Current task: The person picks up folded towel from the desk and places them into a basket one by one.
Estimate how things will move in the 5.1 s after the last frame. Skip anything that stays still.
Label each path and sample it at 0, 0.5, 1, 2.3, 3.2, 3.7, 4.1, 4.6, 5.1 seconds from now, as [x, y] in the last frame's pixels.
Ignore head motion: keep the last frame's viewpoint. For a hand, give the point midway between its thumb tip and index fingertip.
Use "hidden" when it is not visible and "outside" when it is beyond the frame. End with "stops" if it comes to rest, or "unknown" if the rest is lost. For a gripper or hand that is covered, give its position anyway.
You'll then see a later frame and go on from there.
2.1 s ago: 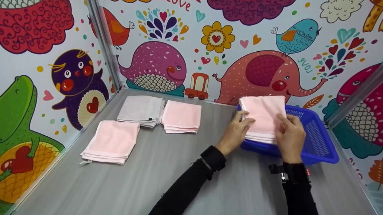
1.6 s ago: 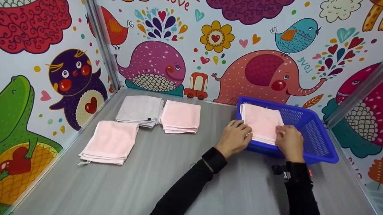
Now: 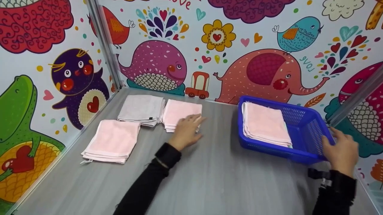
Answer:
blue plastic basket: [285, 130] [284, 129] [283, 128] [250, 122] [245, 121] stops
folded pink towel: [182, 115] [182, 115] [182, 115] [182, 115] [182, 116] [180, 133] [179, 152] [181, 156] [201, 165]
left hand: [205, 129] [185, 130] [183, 136] [183, 136] [183, 130] [182, 149] [182, 169] [169, 160] [192, 168]

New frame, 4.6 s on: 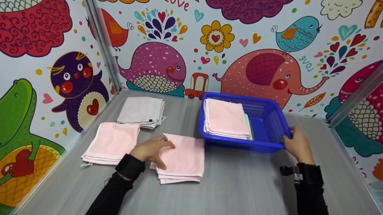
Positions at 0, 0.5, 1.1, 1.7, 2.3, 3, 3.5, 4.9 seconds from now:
folded pink towel: [181, 158] [201, 166] [222, 174] [222, 173] [221, 174] [228, 168] [268, 125] [260, 125]
left hand: [170, 162] [192, 170] [209, 175] [207, 169] [209, 174] [218, 172] [253, 132] [258, 139]
right hand: [287, 134] [287, 134] [287, 132] [291, 154] [231, 173] [238, 163] [280, 125] [264, 141]

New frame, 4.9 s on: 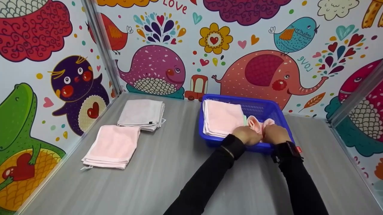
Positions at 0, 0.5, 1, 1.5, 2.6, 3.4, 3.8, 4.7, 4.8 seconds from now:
folded pink towel with tag: [113, 146] [113, 146] [113, 146] hidden [142, 153] [166, 157] [173, 160] [203, 174] [203, 175]
left hand: [258, 140] [260, 133] [214, 127] unknown
right hand: [264, 142] [263, 129] [253, 142] [250, 145] [250, 146] [251, 147] [251, 147] [248, 143] [246, 142]

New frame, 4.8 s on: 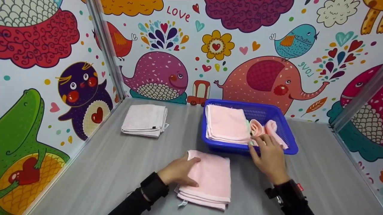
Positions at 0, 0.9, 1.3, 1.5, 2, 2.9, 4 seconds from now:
folded pink towel with tag: [206, 179] [206, 181] [208, 180] [212, 168] [232, 130] [272, 123] [263, 129]
left hand: [199, 175] [201, 177] [202, 175] [206, 165] [223, 137] [258, 134] [262, 151]
right hand: [249, 147] [214, 179] [216, 179] [220, 167] [242, 136] [283, 129] [273, 138]

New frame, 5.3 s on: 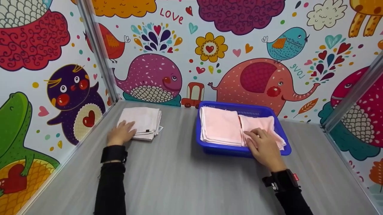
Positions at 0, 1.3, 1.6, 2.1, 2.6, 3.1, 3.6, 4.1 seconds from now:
folded white towel: [141, 123] [173, 130] [173, 137] [171, 166] [175, 178] [199, 185] [212, 187] [212, 188]
left hand: [136, 127] [166, 139] [165, 148] [162, 176] [161, 170] [185, 177] [198, 181] [198, 181]
right hand: [245, 139] [245, 139] [245, 140] [245, 140] [245, 140] [245, 140] [245, 139] [222, 173]

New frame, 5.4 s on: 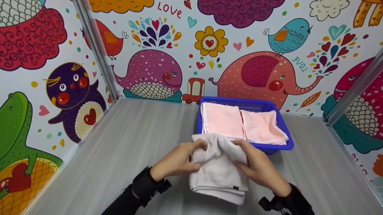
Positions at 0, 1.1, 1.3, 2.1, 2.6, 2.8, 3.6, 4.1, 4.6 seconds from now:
folded white towel: [219, 167] [230, 120] [230, 120] [241, 120] [263, 120] [267, 120] [262, 122] [259, 122] [256, 123]
left hand: [203, 160] [215, 118] [214, 118] [227, 119] [249, 123] [254, 124] [251, 125] [252, 129] [253, 134]
right hand: [233, 154] [248, 108] [248, 108] [261, 108] [285, 108] [291, 108] [280, 117] [275, 122] [271, 126]

